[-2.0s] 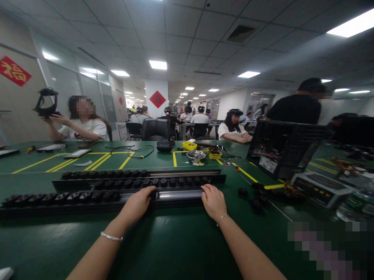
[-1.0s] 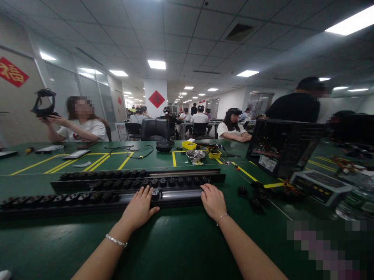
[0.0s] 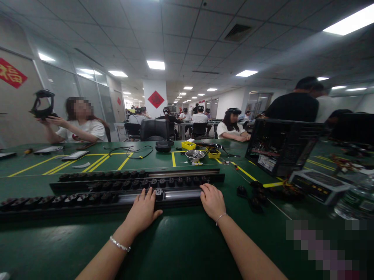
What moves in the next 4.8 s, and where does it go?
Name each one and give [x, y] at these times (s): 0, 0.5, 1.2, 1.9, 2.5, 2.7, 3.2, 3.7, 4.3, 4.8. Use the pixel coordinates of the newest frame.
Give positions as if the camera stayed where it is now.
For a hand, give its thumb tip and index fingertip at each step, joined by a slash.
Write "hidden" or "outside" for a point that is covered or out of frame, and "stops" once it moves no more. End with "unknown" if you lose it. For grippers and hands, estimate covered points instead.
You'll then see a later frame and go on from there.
black track socket module: [159, 193] [161, 193] [165, 193] [167, 193] [171, 193] [173, 193] [177, 192] [178, 192] [184, 191] [194, 190]
left hand: [160, 210]/[156, 192] [161, 212]/[158, 193] [164, 213]/[162, 193] [164, 213]/[164, 194] [165, 213]/[167, 193] [166, 213]/[169, 193] [168, 214]/[171, 193] stops
right hand: [203, 192]/[200, 187] [203, 192]/[200, 187] [203, 192]/[200, 187] [203, 192]/[200, 187] [203, 192]/[200, 187] [198, 191]/[195, 184] [177, 195]/[176, 188] [174, 194]/[177, 188] [182, 193]/[183, 189] [192, 192]/[192, 189]

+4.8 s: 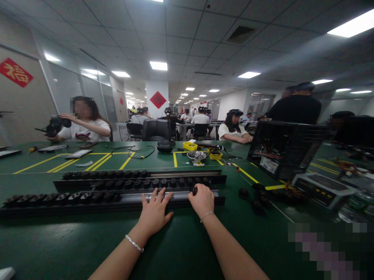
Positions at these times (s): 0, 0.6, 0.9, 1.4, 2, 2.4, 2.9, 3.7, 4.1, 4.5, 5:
black track socket module: [196, 191] [199, 190] [201, 189] [204, 190] [209, 189] [214, 189] [218, 188] [219, 188] [221, 188] [223, 188] [233, 189]
right hand: [194, 193]/[194, 190] [196, 192]/[197, 189] [198, 191]/[201, 185] [201, 191]/[203, 189] [206, 191]/[213, 186] [211, 191]/[214, 185] [215, 191]/[216, 185] [216, 191]/[217, 185] [218, 191]/[218, 185] [220, 190]/[220, 185] [230, 191]/[231, 186]

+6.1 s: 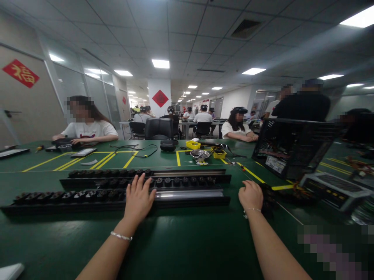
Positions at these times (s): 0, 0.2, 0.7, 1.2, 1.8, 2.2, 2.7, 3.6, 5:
left hand: [153, 190]/[150, 179] [122, 186]/[115, 178] [121, 191]/[115, 191] [120, 193]/[114, 188] [122, 194]/[118, 187] [123, 196]/[118, 186] [123, 194]/[118, 187] [124, 194]/[119, 189] [128, 195]/[124, 190]
right hand: [244, 188]/[241, 182] [231, 186]/[231, 177] [210, 193]/[208, 187] stops

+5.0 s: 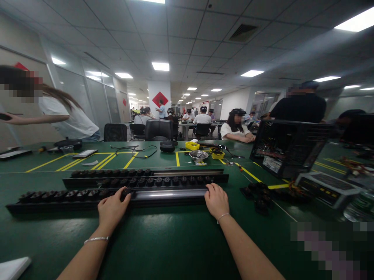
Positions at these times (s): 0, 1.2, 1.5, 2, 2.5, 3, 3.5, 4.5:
black track socket module: [126, 193] [130, 193] [132, 192] [133, 193] [133, 193] [135, 193] [138, 193] [143, 193]
left hand: [129, 193]/[125, 189] [132, 194]/[129, 187] [134, 195]/[127, 186] [136, 195]/[128, 187] [136, 195]/[129, 187] [136, 198]/[132, 187] [139, 197]/[136, 189] [145, 199]/[140, 188]

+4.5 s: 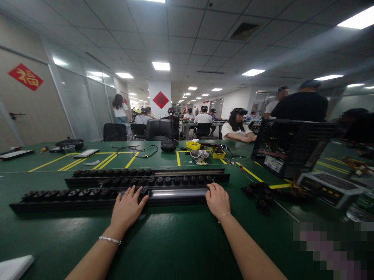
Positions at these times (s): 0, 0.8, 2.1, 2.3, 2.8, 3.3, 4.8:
black track socket module: [144, 192] hidden hidden [154, 191] [156, 192] [162, 191] [165, 191]

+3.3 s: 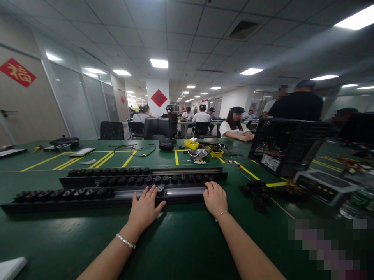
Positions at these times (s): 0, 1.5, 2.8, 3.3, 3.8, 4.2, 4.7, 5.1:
black track socket module: [160, 191] [163, 190] [166, 190] [170, 190] [172, 190] [174, 190] stops
right hand: [207, 190]/[205, 185] [172, 206]/[166, 195] [177, 203]/[169, 195] [182, 202]/[173, 194] [184, 203]/[174, 194] [185, 202]/[176, 194] stops

